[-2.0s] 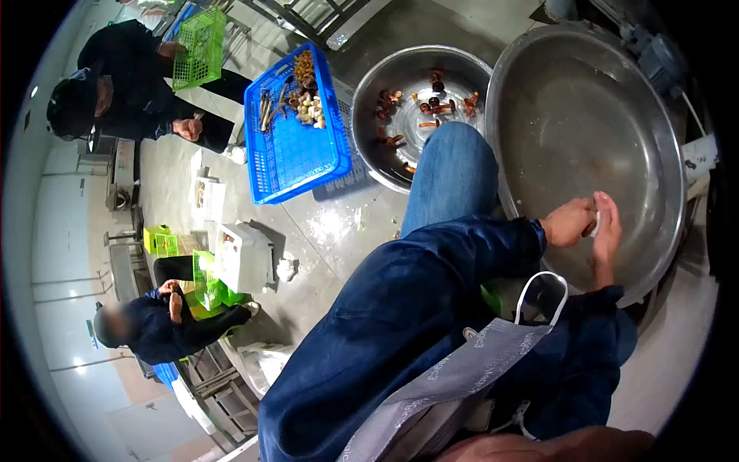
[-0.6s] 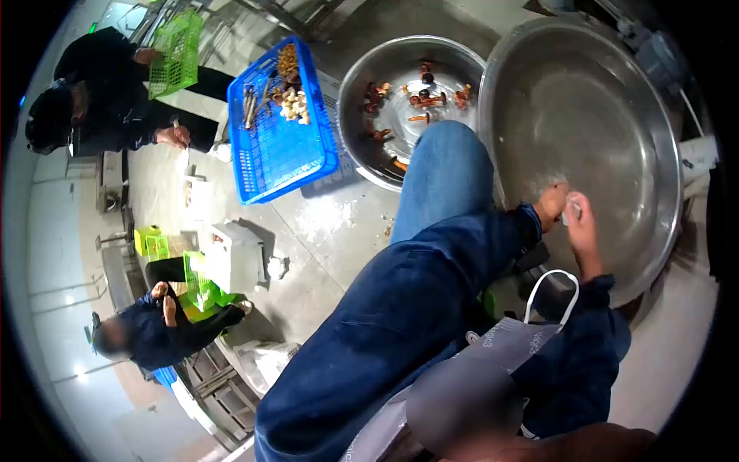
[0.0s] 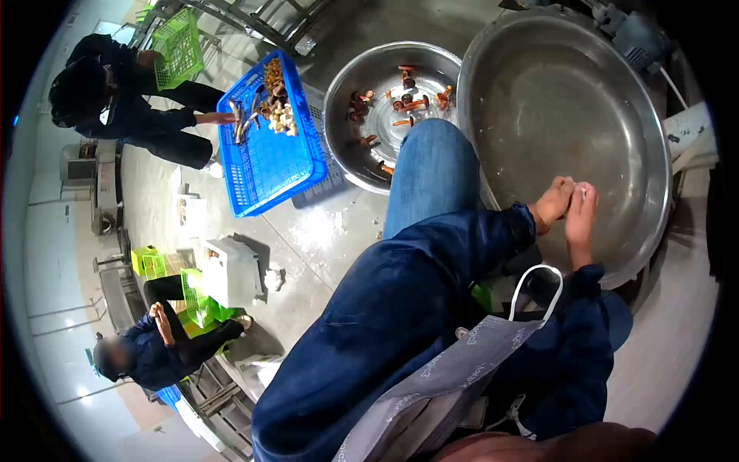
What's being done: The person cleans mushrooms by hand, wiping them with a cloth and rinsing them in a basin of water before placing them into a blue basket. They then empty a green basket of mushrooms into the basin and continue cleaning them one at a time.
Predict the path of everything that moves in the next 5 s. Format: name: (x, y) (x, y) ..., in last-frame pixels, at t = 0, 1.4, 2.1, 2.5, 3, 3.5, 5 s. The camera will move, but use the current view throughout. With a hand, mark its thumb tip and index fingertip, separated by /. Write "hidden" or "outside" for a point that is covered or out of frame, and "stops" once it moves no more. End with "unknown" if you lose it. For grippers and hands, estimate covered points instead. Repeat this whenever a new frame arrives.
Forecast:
small white cloth: (583, 188) (588, 187) (576, 185) (569, 230) (571, 191) (577, 207) (567, 211)
left hand: (572, 182)/(574, 192) (557, 162)/(566, 169) (568, 169)/(575, 178) (554, 201)/(553, 200) (564, 212)/(563, 205) (565, 220)/(561, 207) (552, 153)/(566, 165)
right hand: (580, 189)/(581, 184) (580, 181)/(581, 176) (577, 189)/(578, 180) (564, 223)/(562, 219) (573, 190)/(573, 183) (579, 202)/(582, 198) (568, 204)/(567, 202)

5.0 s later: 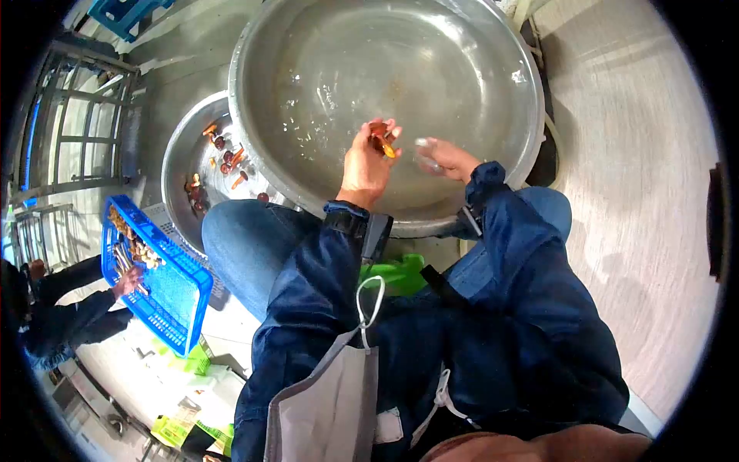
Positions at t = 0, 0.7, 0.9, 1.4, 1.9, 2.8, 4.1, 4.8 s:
red-capped mushroom with orange stem: (383, 141) (409, 138) (406, 134) (408, 125) (418, 133) (407, 137) (407, 137) (416, 148)
small white cloth: (425, 150) (429, 118) (434, 117) (401, 140) (427, 136) (423, 141) (429, 119) (417, 126)
left hand: (361, 123)/(384, 120) (387, 127)/(403, 128) (390, 129)/(404, 126) (386, 124)/(399, 122) (406, 131)/(415, 124) (420, 143)/(414, 130) (397, 133)/(406, 137) (404, 134)/(419, 138)
right hand: (420, 146)/(420, 141) (433, 122)/(421, 112) (441, 122)/(431, 105) (414, 140)/(403, 125) (431, 115)/(418, 113) (427, 122)/(413, 119) (431, 116)/(427, 113) (428, 117)/(423, 124)

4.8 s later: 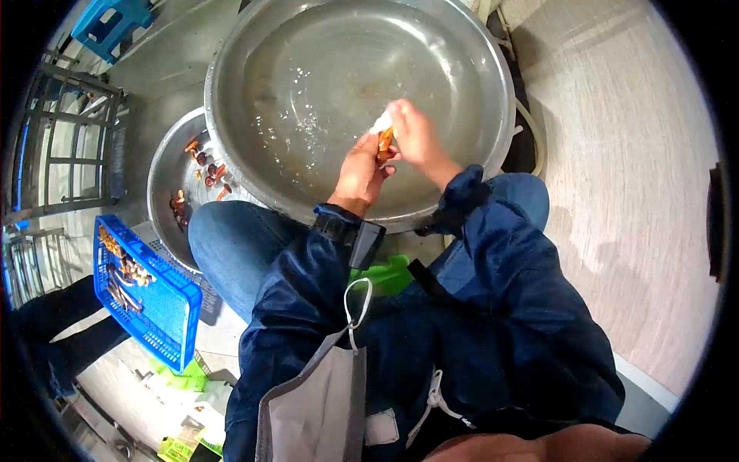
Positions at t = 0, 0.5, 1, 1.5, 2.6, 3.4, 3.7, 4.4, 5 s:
red-capped mushroom with orange stem: (385, 143) (385, 135) (356, 161) (381, 148) (357, 140) (363, 140) (365, 144) (361, 140) (346, 138)
small white cloth: (383, 121) (384, 126) (367, 146) (380, 127) hidden (378, 117) (368, 123) (384, 112) (368, 138)
left hand: (372, 130)/(387, 133) (380, 132)/(392, 143) (342, 144)/(354, 147) (370, 133)/(386, 137) (341, 127)/(364, 124) (350, 127)/(367, 133) (353, 126)/(368, 132) (338, 117)/(369, 122) (322, 121)/(340, 113)
right hand: (392, 111)/(389, 119) (391, 114)/(392, 112) (367, 133)/(361, 128) (386, 115)/(382, 115) (415, 134)/(417, 131) (384, 111)/(372, 114) (373, 113)/(364, 116) (385, 98)/(374, 97) (369, 145)/(361, 134)

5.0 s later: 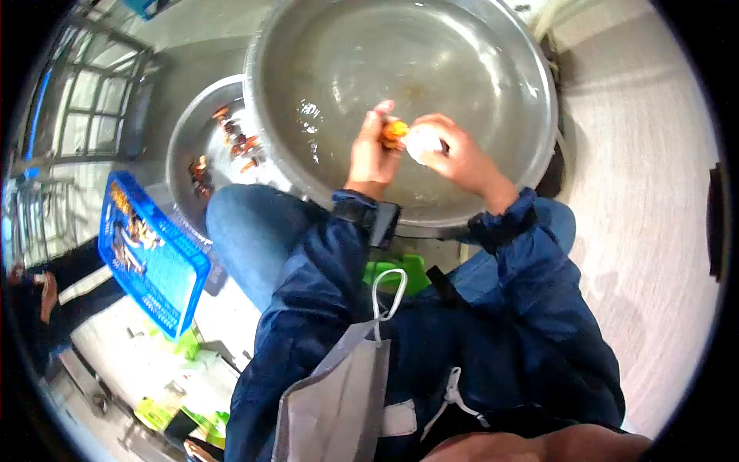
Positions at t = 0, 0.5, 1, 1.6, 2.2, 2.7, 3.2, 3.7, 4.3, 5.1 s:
red-capped mushroom with orange stem: (394, 134) (321, 86) (199, 218) (166, 300) (125, 330) (86, 353) (215, 218) (250, 201) (235, 199) hidden
small white cloth: (421, 141) (451, 140) (609, 150) (475, 125) hidden hidden hidden hidden hidden hidden
left hand: (372, 113)/(391, 107) (291, 66)/(288, 56) (191, 217)/(196, 212) (154, 305)/(159, 296) (107, 333)/(114, 324) (75, 358)/(75, 336) (214, 213)/(216, 214) (246, 195)/(253, 192) (220, 196)/(229, 194) (230, 203)/(237, 200)
right hand: (421, 149)/(415, 136) (449, 146)/(446, 128) (603, 146)/(604, 127) (471, 129)/(465, 109) (510, 82)/(491, 29) unknown

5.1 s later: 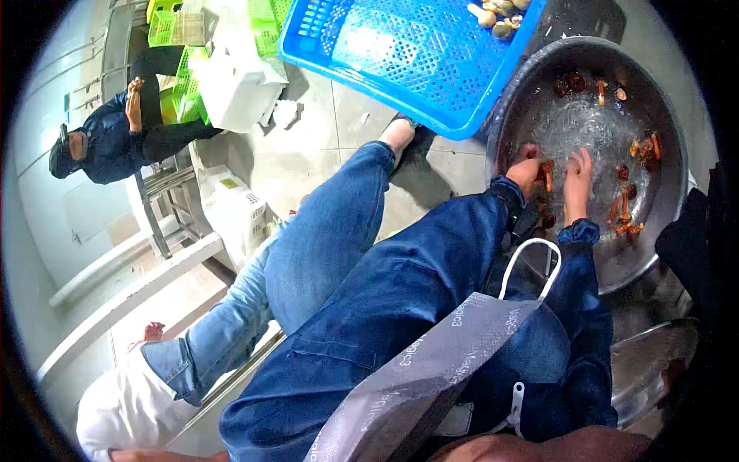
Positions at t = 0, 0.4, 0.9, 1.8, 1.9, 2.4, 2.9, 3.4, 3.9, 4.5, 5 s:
pile of white paper sheets: hidden (309, 262) (309, 262) (309, 262) (309, 262) (309, 252) (336, 285) (344, 272) (344, 272) (344, 272) hidden
white plastic basket with paper: (234, 210) (234, 210) (234, 210) (234, 210) (234, 210) (234, 210) (234, 210) (231, 210) (219, 233) stops
left hand: (548, 157)/(548, 159) (551, 156)/(553, 166) (190, 106)/(206, 80) (275, 261)/(264, 254) (280, 249)/(268, 241) (287, 240)/(282, 235) (325, 273)/(318, 260) (230, 213)/(233, 207) (243, 259)/(246, 259) (249, 284)/(254, 277) (217, 353)/(242, 313)
right hand: (566, 160)/(573, 147) (549, 180)/(548, 169) (572, 186)/(575, 176) (636, 201)/(643, 176) (622, 200)/(633, 179) (544, 191)/(564, 173) (575, 169)/(586, 146) (566, 149)/(579, 133) (510, 173)/(528, 147) (631, 392)/(668, 330) (576, 375)/(602, 318)

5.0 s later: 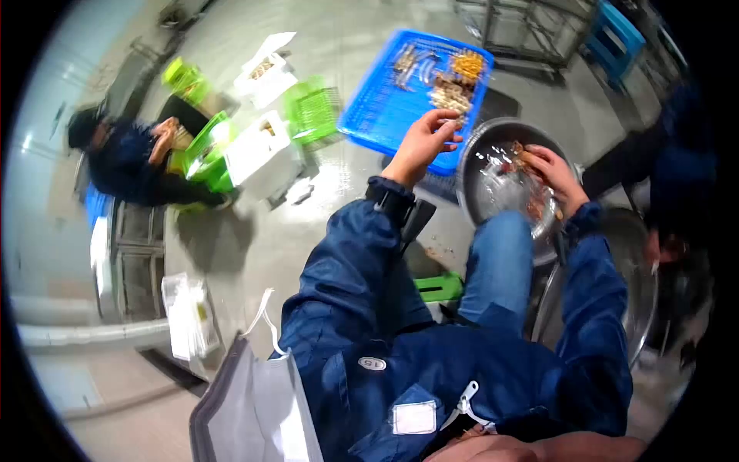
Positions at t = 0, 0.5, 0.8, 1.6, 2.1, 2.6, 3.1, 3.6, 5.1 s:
red-capped mushroom with orange stem: (525, 157) (517, 200) hidden hidden hidden hidden hidden hidden hidden
handful of red mushrooms: hidden hidden (496, 215) (492, 200) (490, 204) (492, 204) (501, 201) (447, 108) (472, 106)
left hand: (453, 123)/(456, 118) (491, 183)/(483, 189) (494, 208)/(492, 208) (492, 192)/(496, 200) (493, 204)/(486, 203) (492, 198)/(495, 201) (503, 192)/(503, 185) (436, 96)/(440, 96) (474, 103)/(474, 98)
right hand: (532, 155)/(527, 149) (513, 201)/(521, 194) (513, 208)/(514, 207) (508, 194)/(505, 196) (513, 199)/(512, 199) (539, 186)/(545, 182) (506, 214)/(506, 205) stops

